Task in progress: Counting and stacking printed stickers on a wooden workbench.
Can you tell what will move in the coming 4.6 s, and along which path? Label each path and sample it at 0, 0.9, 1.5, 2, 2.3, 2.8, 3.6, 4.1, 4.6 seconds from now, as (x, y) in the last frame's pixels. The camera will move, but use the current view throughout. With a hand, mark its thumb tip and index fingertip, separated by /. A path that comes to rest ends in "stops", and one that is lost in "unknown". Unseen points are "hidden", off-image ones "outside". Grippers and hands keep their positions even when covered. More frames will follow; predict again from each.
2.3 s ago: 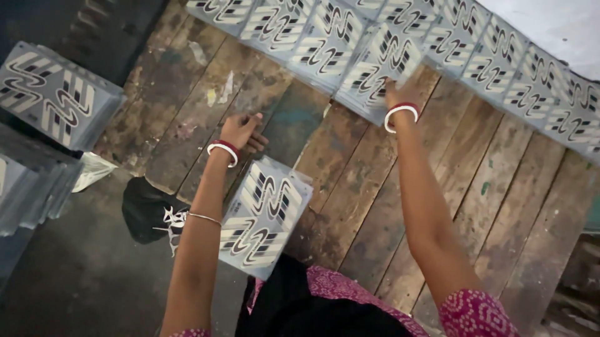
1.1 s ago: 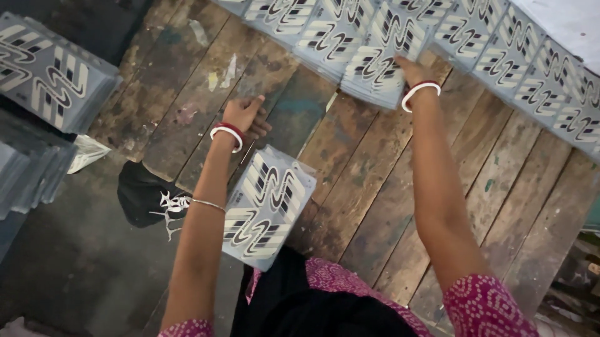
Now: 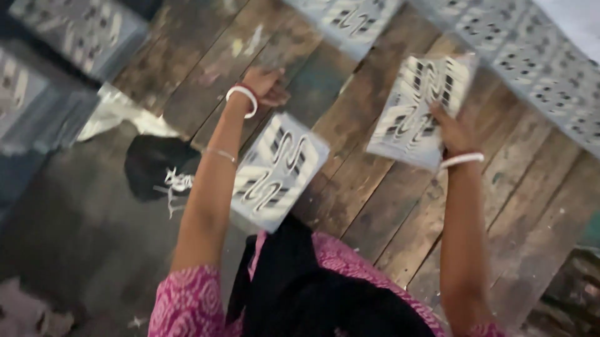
thick stack of printed stickers: (278, 172) (278, 172) (278, 172) (259, 183) (261, 179) (286, 188) stops
thin stack of printed stickers: (422, 110) (250, 169) hidden hidden hidden hidden hidden hidden hidden
bundle of printed stickers: (358, 17) (358, 17) (358, 17) (358, 17) (358, 17) (358, 17) (358, 17) (359, 29) (366, 29)
left hand: (280, 69)/(282, 82) (231, 161)/(217, 149) (190, 181)/(186, 173) (173, 232)/(183, 212) (180, 210)/(195, 196) (187, 155)/(165, 145) outside outside outside
right hand: (429, 105)/(435, 100) (273, 177)/(276, 165) (335, 148)/(337, 147) (270, 104)/(256, 115) (260, 115)/(249, 112) (322, 82)/(332, 61) (360, 46)/(380, 36) (370, 54)/(384, 49) (361, 58)/(384, 41)

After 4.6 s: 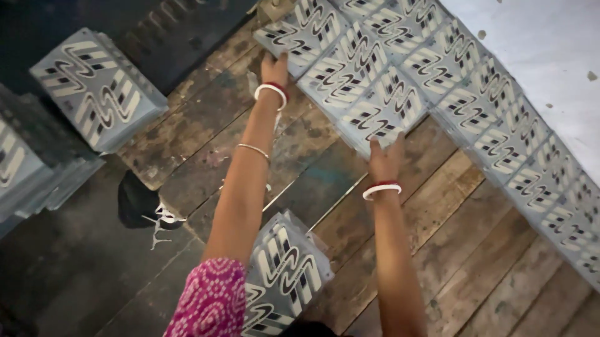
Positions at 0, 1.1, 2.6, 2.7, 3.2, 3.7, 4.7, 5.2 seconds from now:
bundle of printed stickers: (382, 112) (415, 93) (354, 65) (360, 64) (349, 46) (360, 57) (345, 63) (361, 69)
small stack of printed stickers: (302, 33) (296, 27) (335, 41) (340, 46) hidden hidden hidden hidden
left hand: (283, 50)/(281, 49) (284, 42)/(280, 38) (311, 71)/(308, 63) (320, 70)/(316, 63) (323, 51)/(304, 32) (334, 71)/(317, 33) (340, 104)/(313, 62) (304, 106)/(305, 97)
right hand: (374, 140)/(399, 128) (408, 125)/(427, 115) (381, 76)/(360, 72) (389, 77)/(361, 72) (336, 87)/(349, 87) (360, 82)/(366, 81) (357, 76)/(374, 84) (374, 70)/(400, 57)

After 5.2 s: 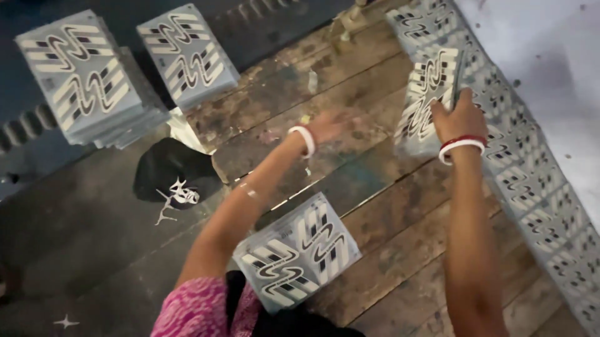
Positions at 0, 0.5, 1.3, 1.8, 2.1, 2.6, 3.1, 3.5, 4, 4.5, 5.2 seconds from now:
bundle of printed stickers: (428, 101) (416, 139) (449, 313) (419, 290) (259, 317) (115, 59) (122, 77) (124, 69) hidden hidden hidden
left hand: (357, 124)/(357, 117) (331, 169)/(332, 153) (387, 286)/(388, 254) (368, 277)/(360, 261) (323, 263)/(311, 231) (211, 226)/(201, 201) (200, 250)/(194, 235) (264, 329)/(272, 307) outside outside/(428, 326) (464, 293)/(476, 258)
right hand: (430, 106)/(456, 101) (429, 131)/(444, 120) (418, 290)/(436, 280) (397, 279)/(398, 272) (374, 243)/(383, 227) (216, 50)/(227, 41) (195, 62)/(207, 61) (325, 148)/(338, 155) outside outside outside

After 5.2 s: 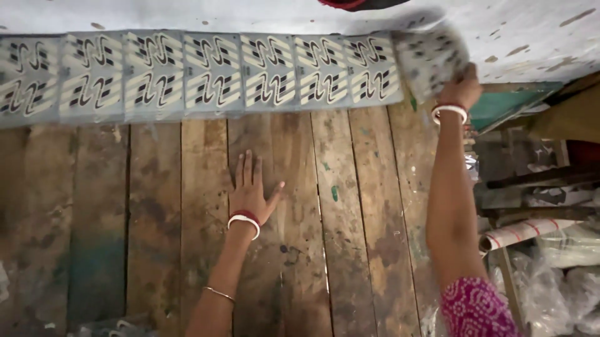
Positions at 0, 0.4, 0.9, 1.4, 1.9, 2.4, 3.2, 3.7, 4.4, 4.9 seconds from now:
bundle of printed sticker sheets: (431, 61) (382, 57) (374, 63) (366, 58) (381, 55) (336, 63) (342, 52) (335, 57) (345, 60) (305, 169)
left hand: (282, 185)/(257, 156) (281, 180)/(259, 154) (280, 180)/(260, 154) (283, 182)/(260, 155) (282, 179)/(261, 155) (282, 177)/(262, 154) (283, 172)/(263, 148) (283, 173)/(262, 150) (287, 175)/(265, 152) (251, 178)/(266, 175)
right hand: (452, 75)/(462, 65) (399, 74)/(406, 69) (369, 89)/(391, 90) (404, 68)/(413, 71) (394, 85)/(408, 80) (349, 92)/(349, 91) (343, 63)/(340, 73) (345, 67)/(340, 78) (364, 71)/(369, 79) (356, 167)/(356, 149)

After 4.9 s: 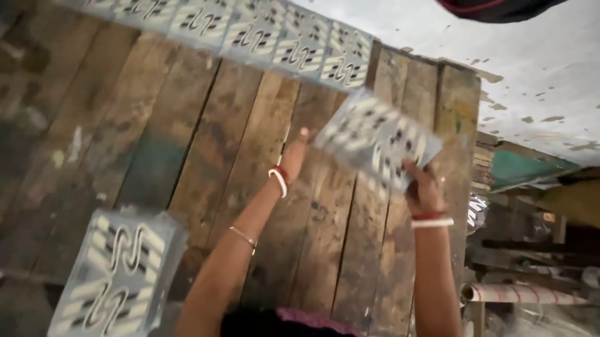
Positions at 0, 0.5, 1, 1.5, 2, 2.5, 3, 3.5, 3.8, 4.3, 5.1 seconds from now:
thick stack of printed stickers: (116, 276) (116, 276) (116, 276) (116, 276) (116, 276) (116, 276) (116, 276) (116, 276) (102, 267) (96, 274) (99, 270)
bundle of printed sticker sheets: (378, 140) (296, 250) (251, 246) (246, 244) (134, 284) outside outside outside stops
left hand: (310, 136)/(318, 141) (275, 246)/(265, 223) (257, 239)/(235, 207) (253, 224)/(237, 201) (106, 283)/(83, 258) outside (25, 327)/(35, 307) (48, 320)/(47, 309) (50, 334)/(71, 312) (76, 326)/(87, 303) (67, 306)/(66, 295)
right hand: (408, 161)/(411, 147) (339, 234)/(342, 217) (334, 214)/(317, 197) (294, 228)/(299, 206) (277, 198)/(294, 197) outside outside (41, 188)/(44, 176) (136, 194)/(156, 181) (108, 207)/(139, 206) (139, 183)/(145, 197)

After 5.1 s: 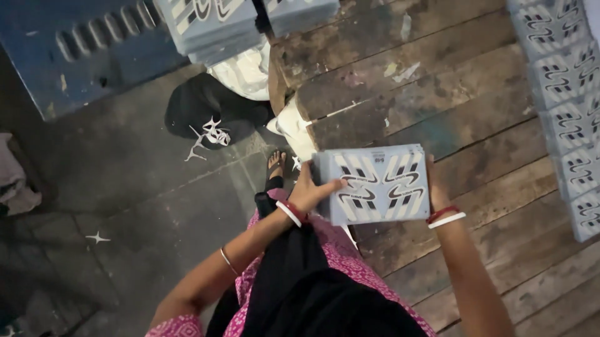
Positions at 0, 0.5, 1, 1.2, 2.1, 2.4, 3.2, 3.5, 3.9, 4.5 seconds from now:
thick stack of printed stickers: (373, 184) (374, 133) (326, 79) (328, 80) (332, 68) stops
left hand: (341, 183)/(318, 161) (344, 132)/(317, 110) (297, 108)/(280, 101) (292, 106)/(282, 99) (432, 105)/(426, 56) (529, 62)/(523, 14) outside outside outside outside
right hand: (432, 157)/(401, 158) (433, 118)/(406, 118) (369, 30)/(359, 55) (371, 42)/(360, 61) (512, 227)/(539, 236) (515, 229)/(539, 239) (513, 230)/(535, 242) (517, 227)/(541, 238) (525, 176)/(544, 180) (553, 41)/(578, 14)

